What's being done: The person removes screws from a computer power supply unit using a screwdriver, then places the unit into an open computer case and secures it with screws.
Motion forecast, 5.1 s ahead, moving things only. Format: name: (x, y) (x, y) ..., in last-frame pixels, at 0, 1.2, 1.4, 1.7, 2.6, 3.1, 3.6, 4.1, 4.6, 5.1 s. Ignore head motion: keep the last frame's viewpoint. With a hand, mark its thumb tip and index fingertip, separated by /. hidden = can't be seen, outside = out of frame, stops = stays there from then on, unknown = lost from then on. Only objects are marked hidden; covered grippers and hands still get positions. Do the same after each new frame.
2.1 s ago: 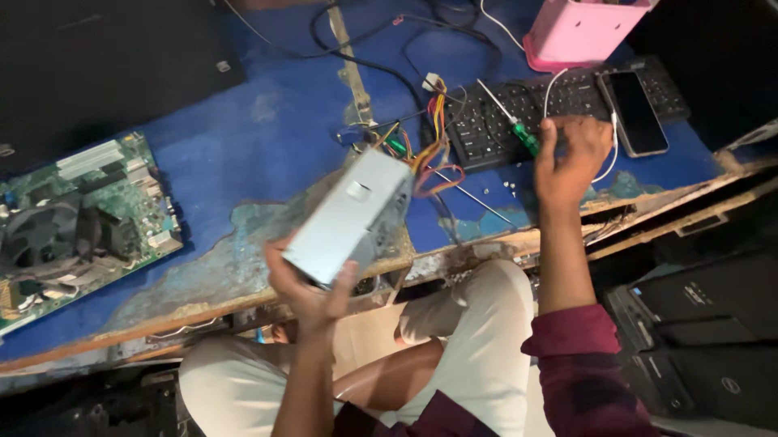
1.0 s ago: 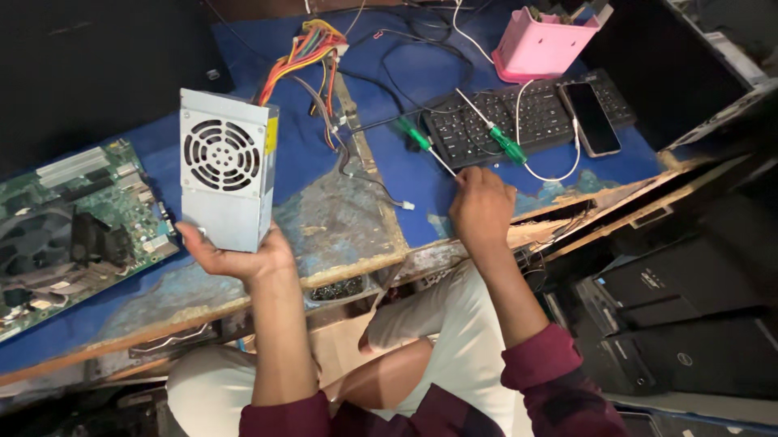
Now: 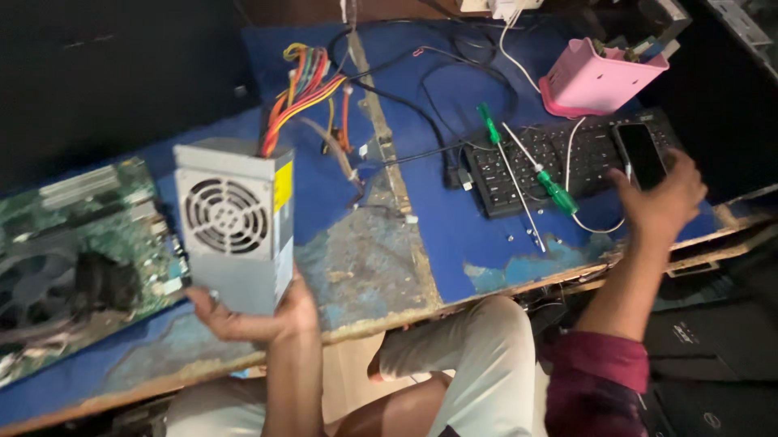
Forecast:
silver power supply unit with coloured wires: (237, 226) (252, 202) (246, 187) (261, 204) (255, 205) (234, 207) outside outside outside outside
black cable with blue connector: (407, 158) (407, 158) (407, 158) (407, 158) (407, 158) (407, 158) (407, 158) (407, 158) (400, 175) (401, 171)
left hand: (189, 292)/(203, 234) (203, 274)/(218, 221) (212, 270)/(219, 227) (205, 268)/(221, 223) (197, 268)/(215, 220) (173, 277)/(190, 216) outside outside outside outside
right hand: (611, 177)/(661, 152) outside/(473, 395) unknown

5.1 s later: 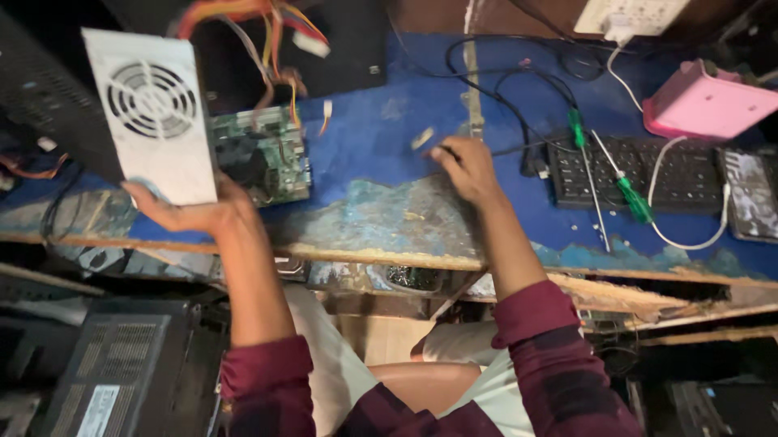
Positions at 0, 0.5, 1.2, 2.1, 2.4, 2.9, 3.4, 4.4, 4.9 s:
silver power supply unit with coloured wires: (152, 118) outside outside (87, 284) (52, 291) outside (76, 314) (212, 168) (196, 174)
green motherboard with black cooling fan: (255, 158) (255, 158) (255, 158) (255, 158) (255, 158) (239, 176) (436, 129) (615, 172) (625, 167)
black open-sided computer case: (274, 51) (274, 51) (274, 51) (274, 51) (274, 51) (274, 51) (274, 51) (274, 51) (253, 40)
black cable with blue connector: (496, 153) (463, 168) (450, 171) (491, 186) (513, 214) stops
left hand: (129, 193)/(129, 145) outside outside (62, 379)/(32, 340) (39, 385)/outside outside (42, 401)/(29, 332) (164, 216)/(172, 197) (144, 229)/(152, 197)
right hand: (444, 153)/(436, 154) (378, 192)/(381, 155) (286, 223)/(285, 192) (458, 197)/(446, 187) (468, 201)/(455, 173) (238, 225)/(244, 146) (433, 188)/(472, 115) (499, 140)/(555, 58) unknown

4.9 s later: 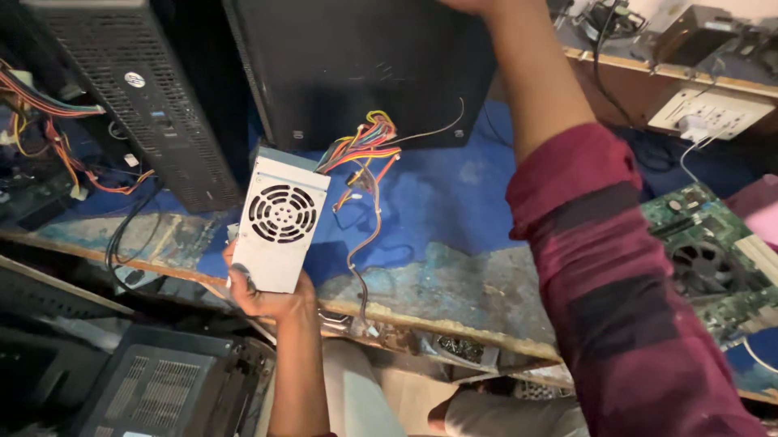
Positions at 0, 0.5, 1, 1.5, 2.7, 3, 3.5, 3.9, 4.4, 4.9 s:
silver power supply unit with coloured wires: (282, 221) (293, 268) outside (201, 370) (469, 157) (505, 139) (572, 161) (540, 158) (511, 168) (494, 153)
black open-sided computer case: (372, 122) (361, 93) (429, 266) (429, 282) (420, 263) stops
left hand: (227, 273)/(237, 239) (223, 326)/(244, 268) outside outside/(135, 436) (454, 188)/(410, 149) (526, 249)/(440, 167) (512, 287)/(528, 215) (518, 234)/(455, 118) (494, 210)/(462, 153) (449, 162)/(438, 151)

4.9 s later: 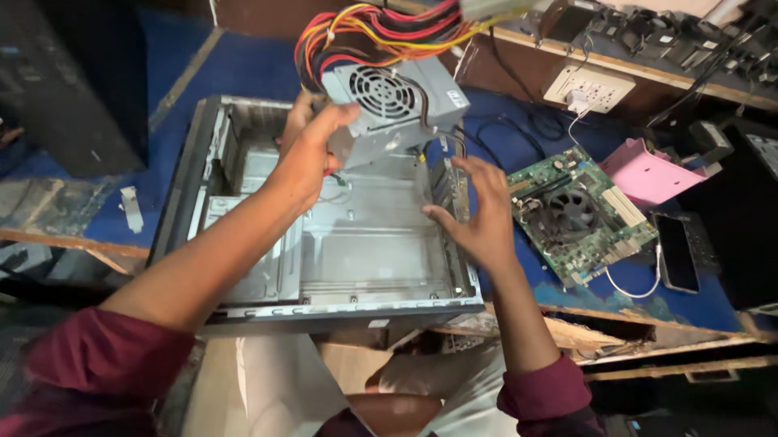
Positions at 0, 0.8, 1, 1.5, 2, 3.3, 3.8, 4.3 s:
silver power supply unit with coloured wires: (391, 107) (407, 149) (397, 162) (379, 186) (395, 137) (383, 158) (383, 155) (396, 157)
left hand: (348, 113)/(340, 106) (366, 192)/(375, 123) (350, 197)/(373, 133) (339, 217)/(361, 164) (341, 195)/(343, 130) (328, 203)/(319, 195) (330, 181)/(325, 166) (340, 172)/(343, 155)
right hand: (427, 211)/(460, 162) (434, 177)/(435, 114) (417, 190)/(421, 135) (400, 202)/(382, 157) (404, 174)/(427, 122) (403, 188)/(400, 131) (410, 178)/(405, 126) (414, 175)/(443, 136)

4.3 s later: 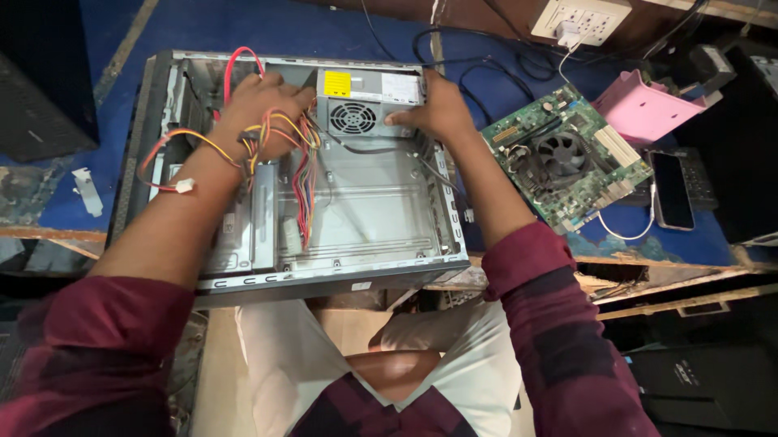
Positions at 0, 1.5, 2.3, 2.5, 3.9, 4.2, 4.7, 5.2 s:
silver power supply unit with coloured wires: (368, 103) (368, 99) (372, 102) (371, 100) (367, 106) (371, 97) (405, 129) (405, 129)
left hand: (306, 124)/(307, 103) (292, 149)/(313, 99) (302, 145)/(311, 94) (300, 135)/(314, 90) (304, 141)/(321, 92) (295, 150)/(320, 87) (288, 100)/(304, 67) (485, 277)/(445, 274)
right hand: (389, 123)/(420, 76) (411, 106)/(420, 88) (404, 122)/(425, 103) (402, 124)/(428, 76) (356, 132)/(351, 55) (388, 92)/(389, 41) (445, 307)/(444, 311) (487, 251)/(483, 260)

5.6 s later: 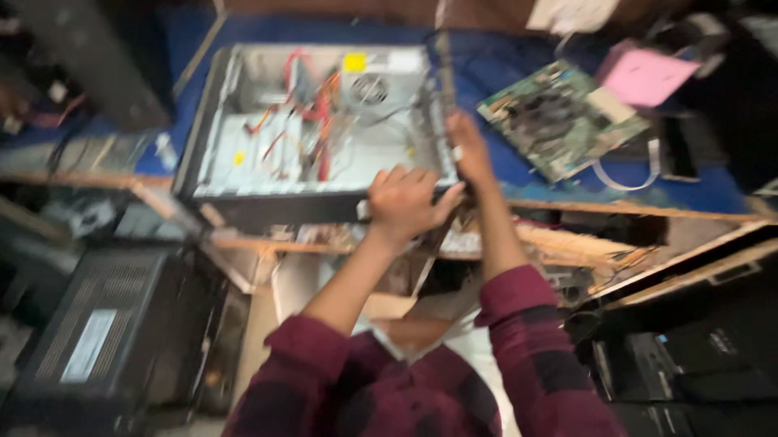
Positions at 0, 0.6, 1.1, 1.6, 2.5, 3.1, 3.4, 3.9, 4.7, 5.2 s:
black open-sided computer case: (319, 134) (329, 124) (327, 112) (338, 100) (339, 95) (320, 93) (326, 91) (332, 95) stops
left hand: (458, 186)/(430, 186) (456, 188)/(427, 181) (424, 153)/(401, 148) (373, 166)/(363, 166) (305, 147)/(301, 151) (230, 103)/(223, 56) (251, 96)/(241, 72) (443, 124)/(429, 97) (421, 133)/(417, 107) (422, 135)/(422, 107)
right hand: (454, 121)/(450, 113) (461, 115)/(461, 96) (448, 126)/(475, 94) (469, 108)/(489, 101) (459, 98)/(461, 102) (453, 133)/(439, 136) (458, 130)/(443, 136) (483, 131)/(470, 136) (590, 175)/(608, 165) (591, 168)/(609, 160)

